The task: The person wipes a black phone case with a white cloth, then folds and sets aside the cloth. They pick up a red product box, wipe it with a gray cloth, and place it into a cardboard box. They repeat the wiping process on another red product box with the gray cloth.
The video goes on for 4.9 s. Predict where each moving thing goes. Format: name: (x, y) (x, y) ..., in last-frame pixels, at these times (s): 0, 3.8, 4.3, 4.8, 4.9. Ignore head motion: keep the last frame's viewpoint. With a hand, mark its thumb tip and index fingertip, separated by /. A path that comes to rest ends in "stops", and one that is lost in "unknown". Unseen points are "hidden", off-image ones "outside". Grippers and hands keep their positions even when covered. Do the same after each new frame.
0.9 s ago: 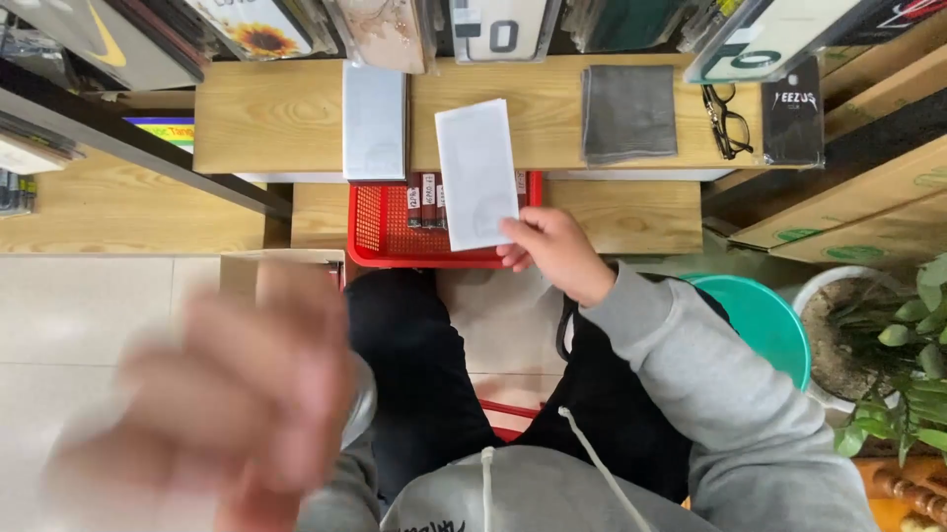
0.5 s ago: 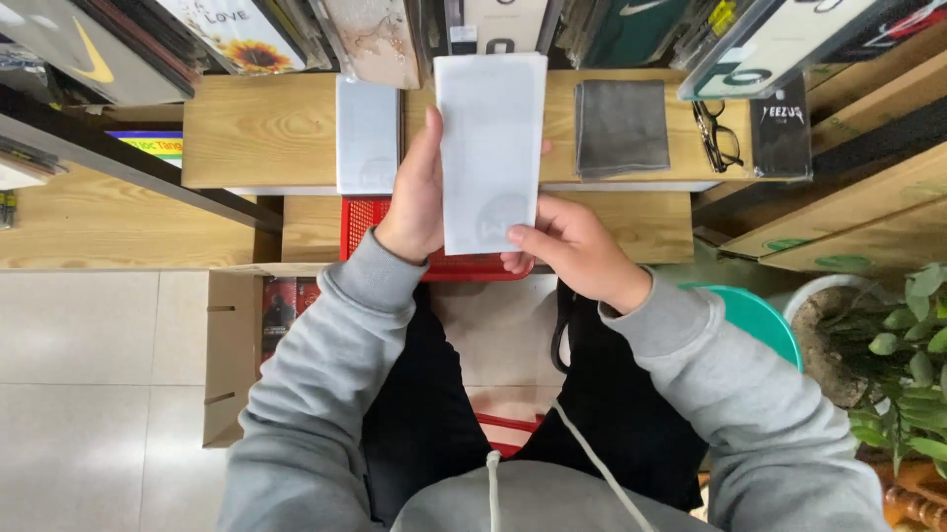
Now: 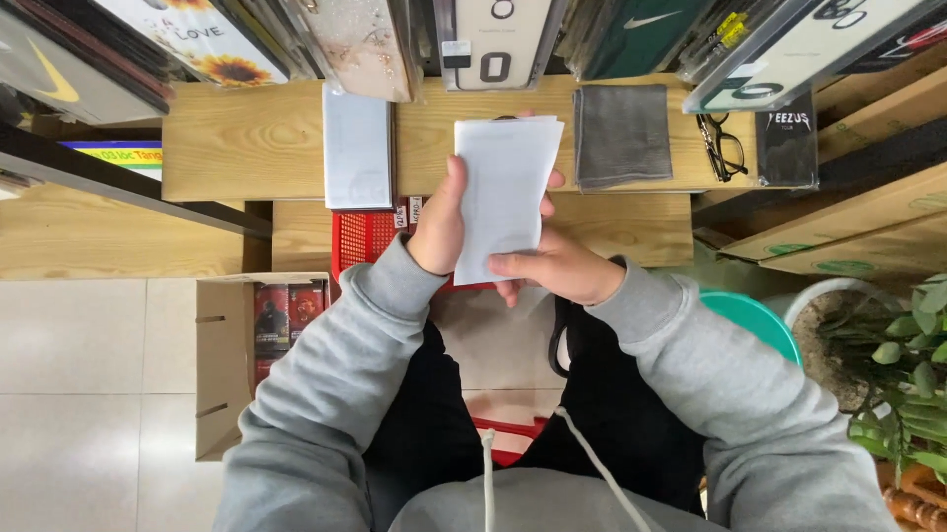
white paper sleeve: (502, 198) (498, 187) (520, 180) (506, 197) (502, 213)
black glossy screen protector: hidden (498, 98) (532, 88) (516, 96) (509, 111)
right hand: (487, 260)/(494, 281) (485, 237)/(483, 242) (499, 229)/(493, 230) (495, 234)/(483, 229) (494, 240)/(482, 235)

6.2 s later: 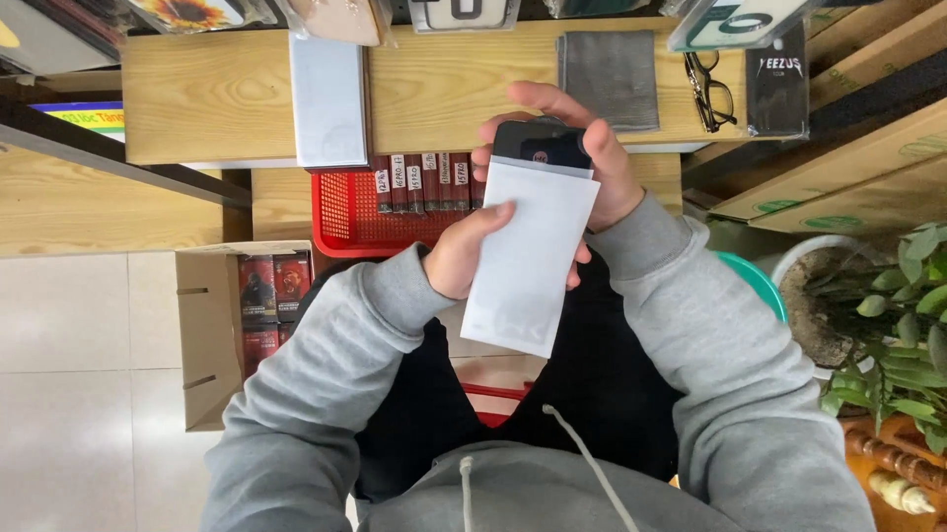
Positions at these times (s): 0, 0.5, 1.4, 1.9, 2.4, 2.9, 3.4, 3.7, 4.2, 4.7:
white paper sleeve: (528, 259) (532, 274) (513, 292) (477, 252) (462, 249) (407, 214) (416, 225) (453, 255) (429, 237) (442, 260)
black glossy screen protector: (540, 145) (557, 146) (533, 189) (484, 201) (472, 194) (415, 163) (429, 173) (467, 200) (436, 179) (459, 201)
left hand: (507, 203)/(585, 213) (525, 244)/(591, 230) (488, 179)/(576, 191) (435, 148)/(527, 152) (419, 137)/(490, 129) (351, 118)/(445, 112) (362, 123)/(451, 118) (420, 143)/(494, 139) (377, 127)/(473, 130) (404, 143)/(481, 128)
right hand: (598, 133)/(509, 89) (621, 86)/(537, 74) (601, 83)/(532, 89) (536, 146)/(500, 82) (496, 201)/(462, 125) (455, 305)/(403, 241) (455, 296)/(407, 240) (493, 227)/(446, 159) (475, 275)/(435, 196) (473, 252)/(427, 182)

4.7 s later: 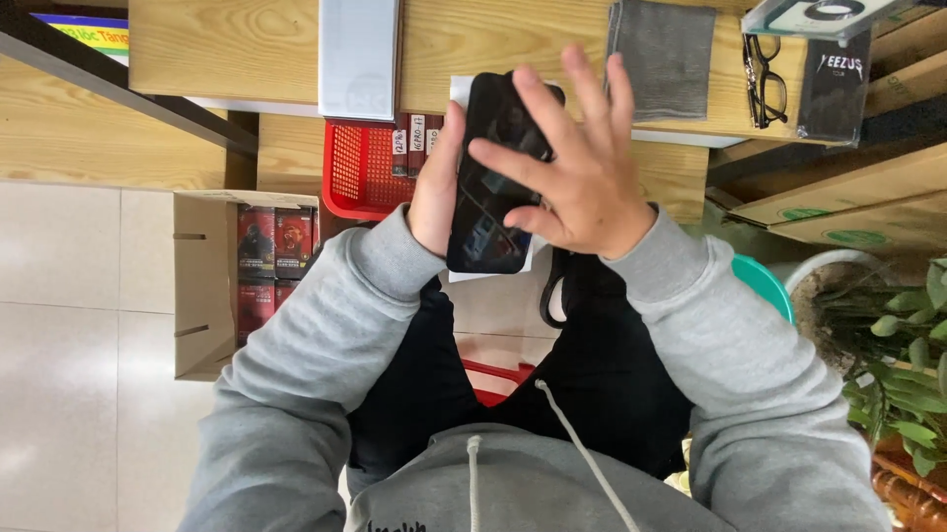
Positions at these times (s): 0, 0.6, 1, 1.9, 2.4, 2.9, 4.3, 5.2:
white paper sleeve: (476, 236) (458, 199) (410, 63) (482, 201) (486, 236) (497, 184) (452, 193) (472, 219)
black glossy screen protector: (503, 174) (471, 140) (465, 131) (517, 197) (509, 174) (506, 167) (473, 140) (443, 135)
left hand: (452, 103)/(537, 96) (413, 78)/(515, 96) (397, 74)/(506, 89) (496, 132)/(553, 131) (471, 122)/(544, 116) (454, 109)/(540, 110) (413, 95)/(430, 32) (359, 84)/(418, 40)
right hand: (513, 232)/(471, 150) (496, 277)/(455, 192) (468, 298)/(416, 244) (546, 204)/(509, 111) (557, 166)/(545, 64) (560, 182)/(557, 66) (522, 317)/(484, 240) (545, 293)/(517, 205)

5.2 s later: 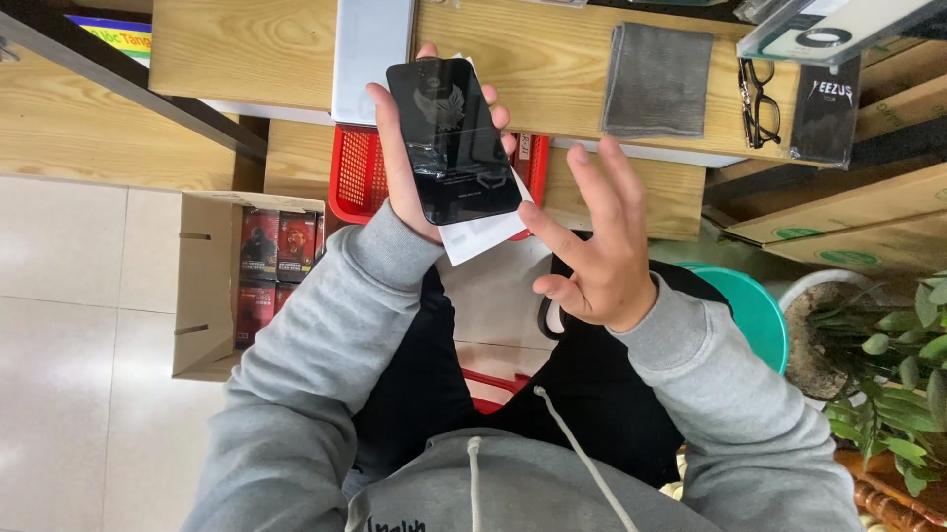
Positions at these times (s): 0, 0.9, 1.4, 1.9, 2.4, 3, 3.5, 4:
white paper sleeve: (476, 222) (492, 218) (522, 214) (534, 181) (508, 160) (517, 176) (516, 177) (537, 180)
black glossy screen protector: (451, 140) (525, 193) (551, 219) (560, 196) (635, 193) stops
left hand: (374, 90)/(431, 51) (521, 151)/(524, 92) (574, 229)/(574, 135) (570, 209)/(561, 117) (498, 131)/(512, 150) (522, 146)/(521, 167) (523, 151)/(521, 170) (536, 178)/(520, 188)
right hand: (545, 292)/(520, 208) (542, 292)/(507, 218) (596, 224)/(583, 138) (584, 182)/(580, 120) (714, 143)/(624, 103) (711, 150)/(622, 101) (709, 146)/(616, 105) (686, 185)/(650, 101)

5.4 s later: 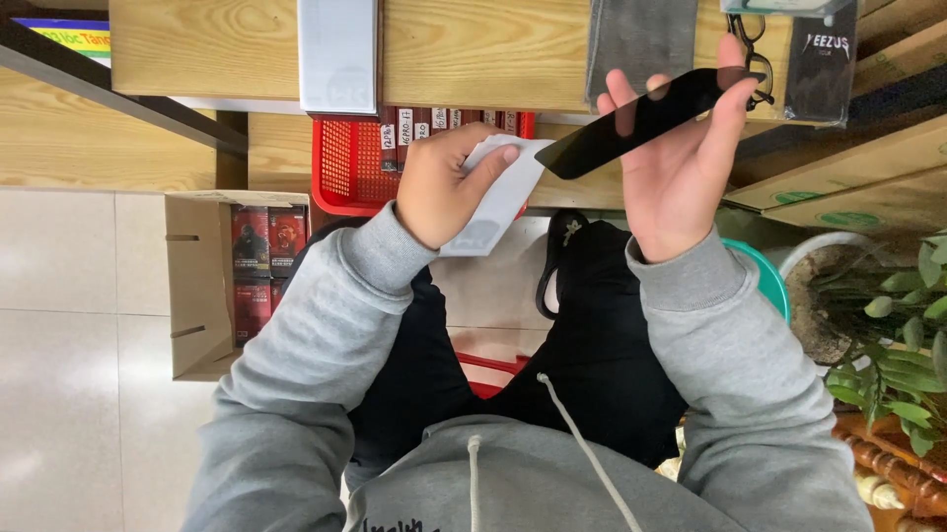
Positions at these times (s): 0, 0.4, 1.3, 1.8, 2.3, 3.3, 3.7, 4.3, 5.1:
white paper sleeve: (496, 192) (503, 199) (514, 191) (517, 192) (506, 166) (503, 170) (513, 174) (503, 197) (514, 205)
black glossy screen protector: (639, 121) (633, 120) (576, 184) (581, 187) (628, 122) (619, 122) (608, 122) hidden hidden
left hand: (511, 149)/(517, 144) (513, 154)/(521, 145) (526, 181)/(529, 165) (529, 179)/(524, 172) (514, 160)/(516, 162) (519, 166)/(523, 157) (529, 169)/(527, 163) (522, 144)/(522, 152) (540, 173)/(531, 162)
right hand: (750, 96)/(730, 42) (748, 94)/(707, 57) (632, 121)/(591, 96) (644, 119)/(595, 91) (740, 82)/(689, 62) (701, 84)/(679, 77) (652, 88)/(664, 75) (526, 178)/(530, 117) (538, 170)/(543, 138)

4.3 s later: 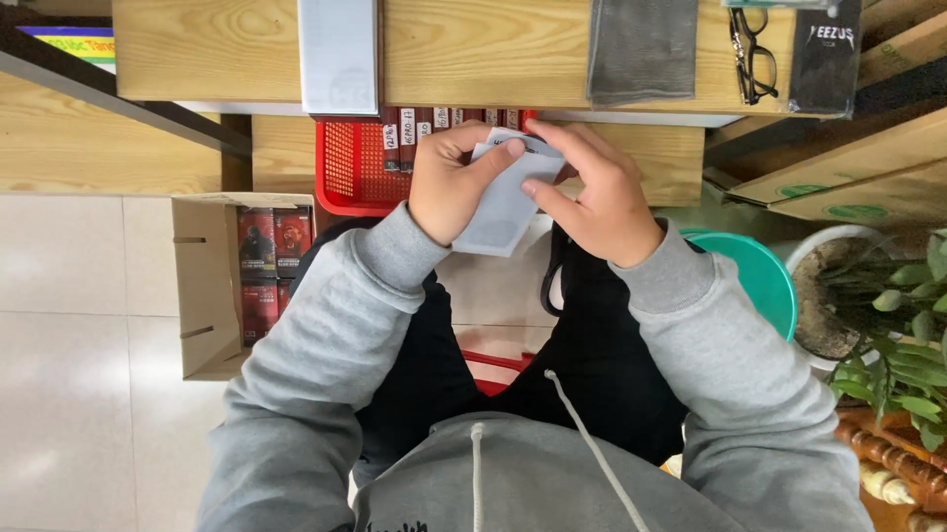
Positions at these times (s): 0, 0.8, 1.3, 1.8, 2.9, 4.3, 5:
white paper sleeve: (506, 195) (517, 203) (485, 165) (501, 164) (465, 92) (349, 31) (330, 26)
white paper sleeve: (337, 55) (337, 55) (337, 55) (337, 55) (337, 55) (350, 34) (330, 29)
left hand: (524, 143)/(525, 150) (542, 171)/(533, 160) (474, 108)/(469, 125) (482, 117)/(482, 137) (453, 46)/(463, 62) (390, 53)/(322, 11) (360, 64)/(296, 0)
right hand: (529, 177)/(532, 115) (540, 168)/(545, 136) (486, 233)/(484, 221) (474, 238)/(468, 232) (467, 139)/(464, 155) (470, 219)/(464, 188) (474, 222)/(467, 188)

